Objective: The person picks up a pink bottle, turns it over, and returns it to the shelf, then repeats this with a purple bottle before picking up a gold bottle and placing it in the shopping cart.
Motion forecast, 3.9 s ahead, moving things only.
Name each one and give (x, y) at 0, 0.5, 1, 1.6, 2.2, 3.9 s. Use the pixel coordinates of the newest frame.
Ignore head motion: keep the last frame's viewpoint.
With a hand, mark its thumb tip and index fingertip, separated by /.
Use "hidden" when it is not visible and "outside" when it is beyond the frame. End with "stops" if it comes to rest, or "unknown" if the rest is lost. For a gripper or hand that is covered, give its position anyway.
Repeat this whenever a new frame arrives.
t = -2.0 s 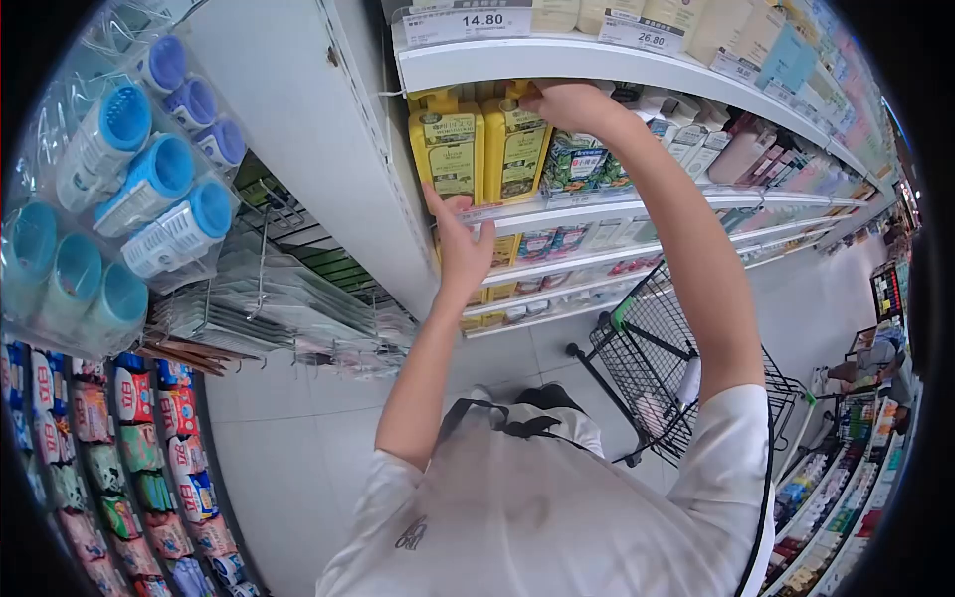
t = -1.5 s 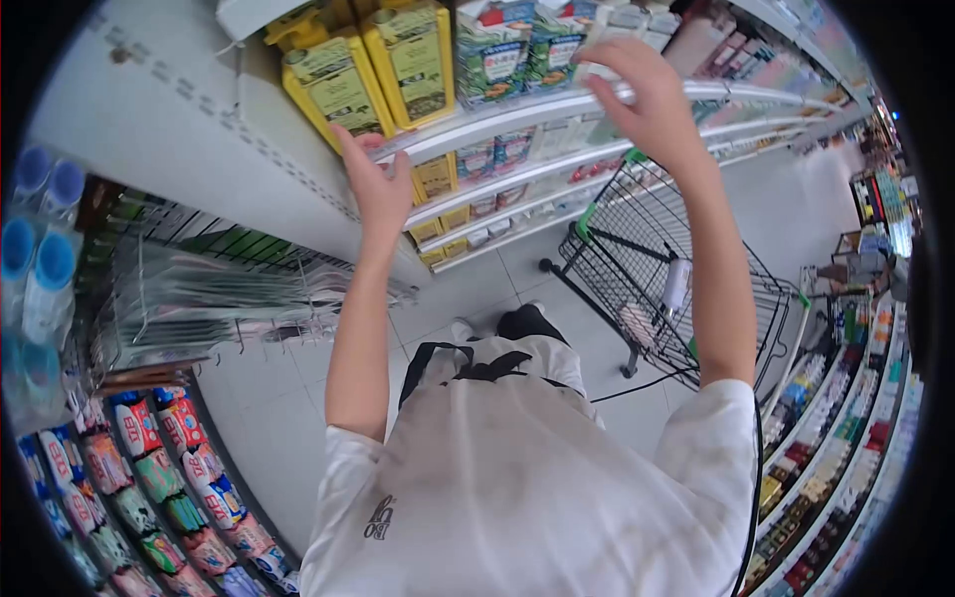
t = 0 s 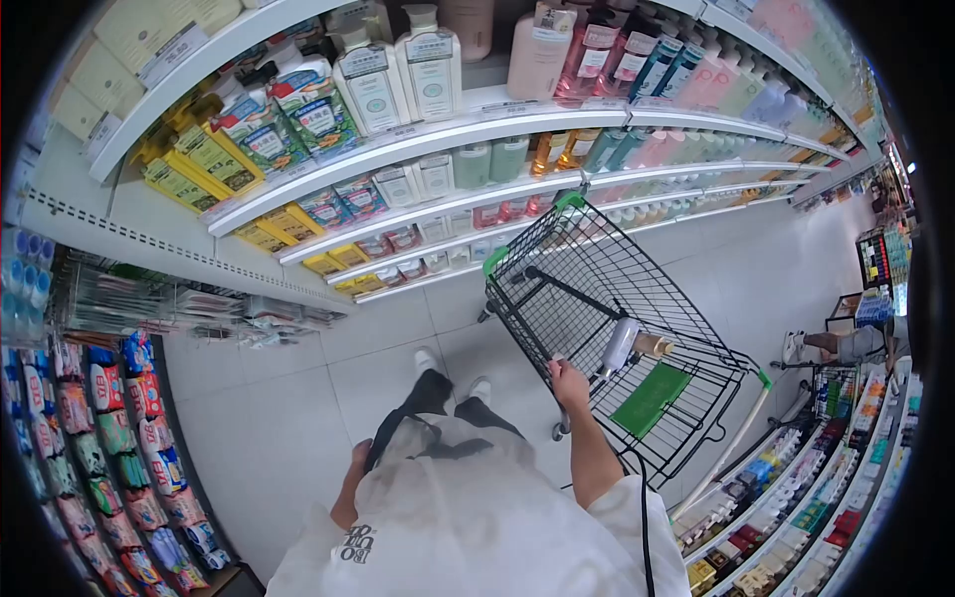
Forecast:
black wire shopping cart with green trim: (619, 336) (641, 324) (687, 322) (737, 309) (764, 279) (761, 262)
left hand: (369, 438)/(372, 439) (371, 370)/(373, 370) (427, 416)/(425, 417) (529, 404)/(526, 404) (608, 300)/(600, 305) (693, 341)/(685, 347)
right hand: (553, 363)/(559, 365) (591, 345)/(596, 353) (640, 327)/(643, 336) (701, 308)/(698, 318) (733, 289)/(732, 301) (739, 317)/(738, 317)

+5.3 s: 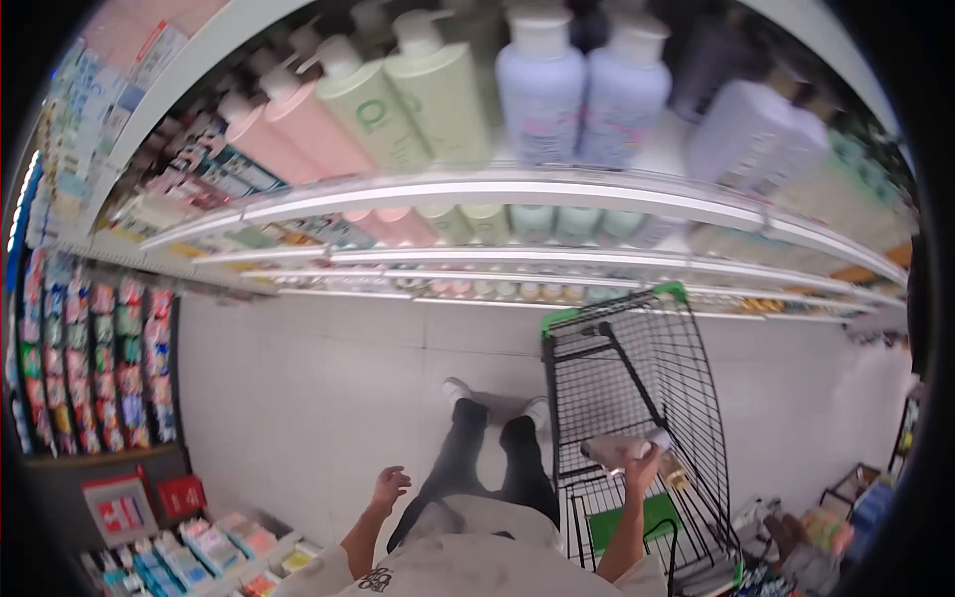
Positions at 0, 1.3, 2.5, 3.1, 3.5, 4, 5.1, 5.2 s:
pale pink pump bottle: (612, 449) (507, 481) (337, 467) (247, 451) (236, 452) (234, 449) (341, 384) (328, 374)
left hand: (401, 473)/(403, 469) (432, 473)/(554, 454) (285, 424)/(350, 437) (201, 425)/(239, 424) (195, 426)/(237, 425) (197, 429)/(237, 406) (295, 351)/(318, 324) (286, 342)/(308, 319)
right hand: (624, 452)/(651, 442) (510, 562)/(503, 508) (355, 548)/(368, 512) (260, 501)/(283, 457) (241, 490)/(264, 456) (235, 494)/(253, 457) (345, 435)/(365, 395) (330, 426)/(349, 386)

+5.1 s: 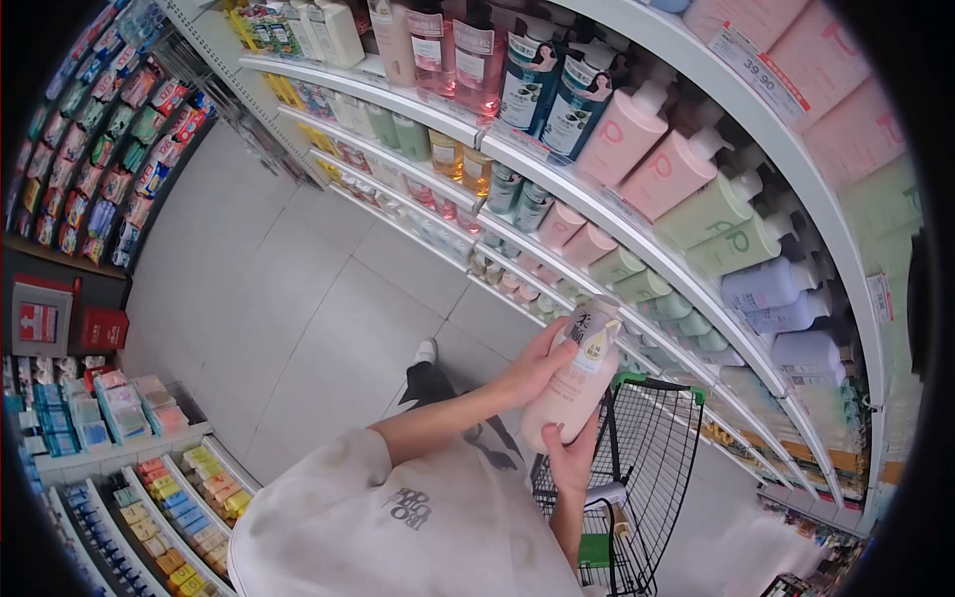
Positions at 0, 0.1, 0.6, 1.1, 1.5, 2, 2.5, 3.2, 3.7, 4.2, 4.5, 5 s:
pale pink pump bottle: (573, 381) (564, 366) (417, 206) (371, 182) (363, 218) (376, 220) (359, 189) (325, 64) (314, 30) (356, 25) (362, 21) (354, 20)
left hand: (573, 342)/(583, 323) (560, 326)/(571, 310) (404, 172)/(430, 165) (303, 60)/(324, 42) (374, 5)/outside (402, 7)/outside (382, 13)/outside (326, 102)/(306, 58) (333, 49)/(294, 26) (374, 45)/(336, 16) (380, 44)/(339, 12) (370, 41)/(326, 20)
right hand: (550, 424)/(577, 395) (543, 413)/(570, 383) (399, 267)/(438, 238) (341, 225)/(389, 211) (333, 260)/(382, 244) (346, 258)/(395, 244) (334, 232)/(380, 212) (318, 127)/(357, 86) (375, 180)/(385, 157) (466, 359)/(475, 355) (465, 368)/(470, 366) (337, 28)/(330, 5)

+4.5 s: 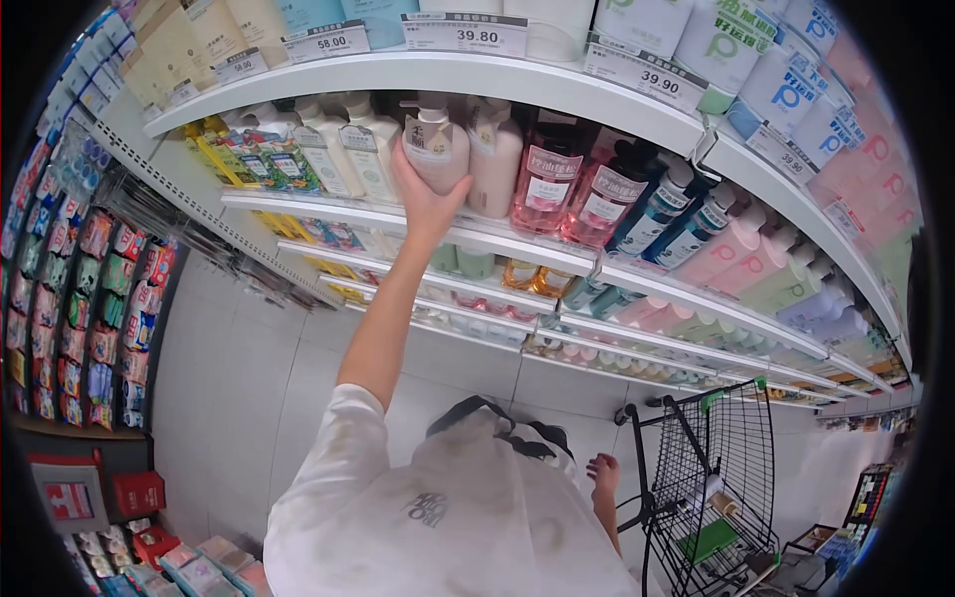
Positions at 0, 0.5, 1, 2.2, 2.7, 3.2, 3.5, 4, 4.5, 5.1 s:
black wire shopping cart with green trim: (712, 485) (712, 485) (712, 485) (712, 485) (712, 485) (749, 478) (751, 482) (744, 479) (719, 476) (721, 464)
left hand: (469, 180)/(400, 137) (456, 177)/(389, 153) (455, 194)/(395, 166) (451, 195)/(401, 173) (465, 283)/(452, 265) (480, 473)/(479, 471) (537, 479)/(527, 476) (560, 462)/(550, 460) (630, 446)/(623, 446) (706, 478)/(706, 454)
right hand: (599, 457)/(599, 453) (512, 206)/(502, 170) (478, 144)/(491, 101) (500, 150)/(501, 109) (654, 419)/(655, 409) (695, 498)/(700, 491) (710, 488)/(715, 486) (709, 483)/(704, 485) (707, 511)/(702, 511) (688, 508)/(683, 510)

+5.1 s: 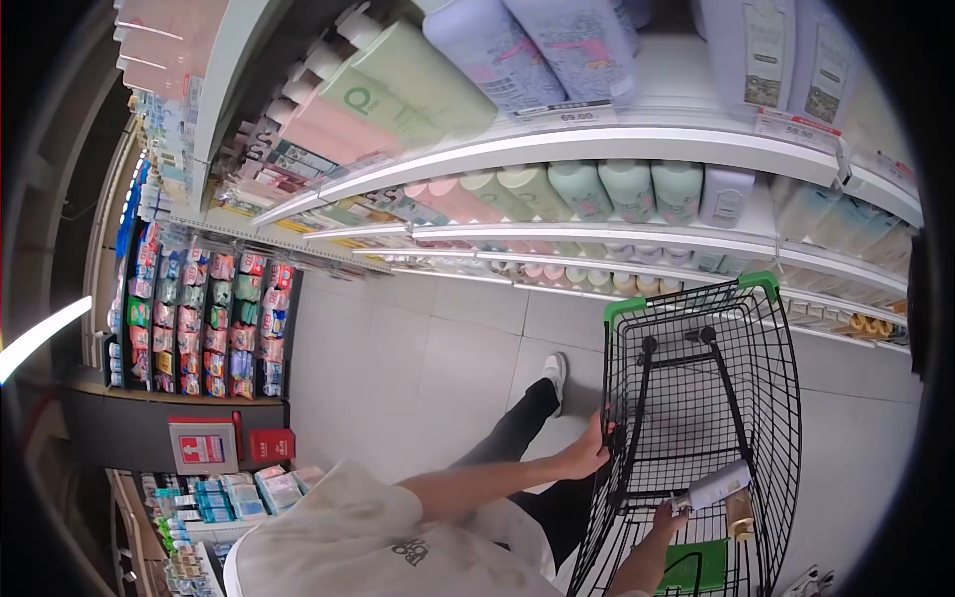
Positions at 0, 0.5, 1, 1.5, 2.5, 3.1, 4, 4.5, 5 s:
black wire shopping cart with green trim: (698, 440) (712, 434) (716, 437) (721, 467) (722, 525) stops
purple pump bottle with gold collar: (716, 487) (727, 487) (734, 484) (703, 505) (515, 532) (505, 534) (480, 478) (596, 553) (579, 566)
left hand: (605, 448)/(608, 405) (621, 460)/(622, 420) (628, 464)/(628, 423) (623, 463)/(625, 426) (468, 504)/(548, 520) (482, 536)/(508, 585) (414, 475)/(512, 507) outside/(516, 560) outside/(522, 551)
right hand: (681, 502)/(684, 503) (701, 504)/(698, 501) (709, 505)/(706, 496) (720, 523)/(714, 529) (534, 561)/(565, 494) (591, 569)/(516, 473) (508, 579)/(542, 520) outside/(599, 532) outside/(547, 553)

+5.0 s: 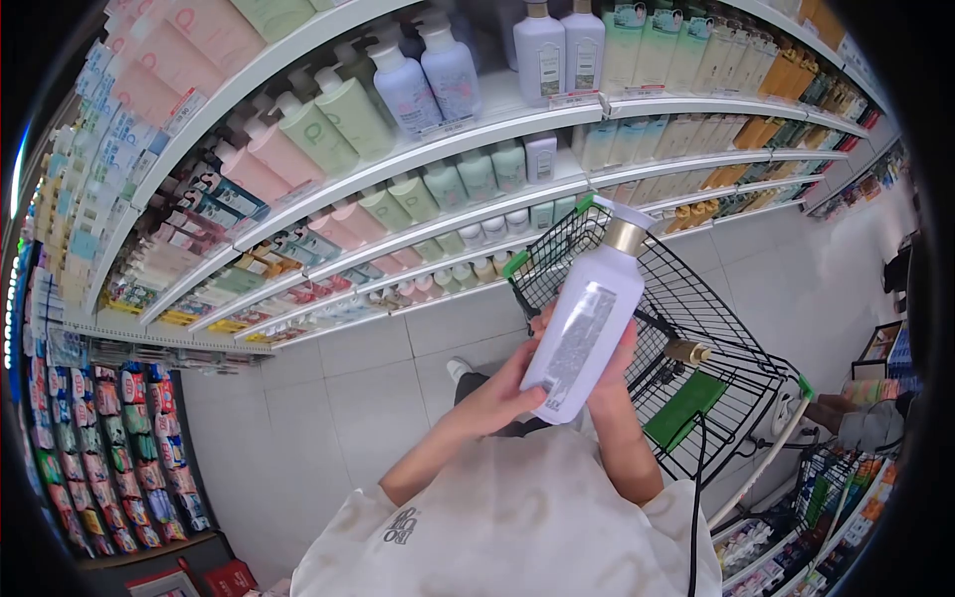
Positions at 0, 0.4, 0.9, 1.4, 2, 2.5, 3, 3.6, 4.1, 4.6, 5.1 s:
black wire shopping cart with green trim: (660, 336) (660, 336) (660, 336) (660, 336) (660, 336) (660, 336) (660, 336) (627, 305) (658, 310) (703, 293) (724, 276)
purple pump bottle with gold collar: (585, 325) (518, 274) (476, 253) (451, 280) (484, 300) (521, 303) (369, 300) (288, 251) (319, 232) (466, 173) (550, 190)
left hand: (549, 392)/(548, 343) (503, 348)/(460, 282) (442, 361)/(430, 291) (414, 332)/(416, 277) (484, 365)/(441, 295) (476, 370)/(449, 313) (336, 313)/(388, 271) (254, 294)/(320, 205) (295, 238)/(359, 197) (436, 162)/(496, 151) (540, 200)/(534, 193)
right hand: (637, 317)/(562, 297) (534, 289)/(533, 255) (505, 227)/(437, 218) (488, 245)/(419, 244) (533, 267)/(482, 267) (563, 268)/(490, 277) (506, 276)/(497, 260) (550, 332)/(559, 328) (596, 305)/(602, 308) (635, 302)/(643, 304) (652, 280)/(651, 277)

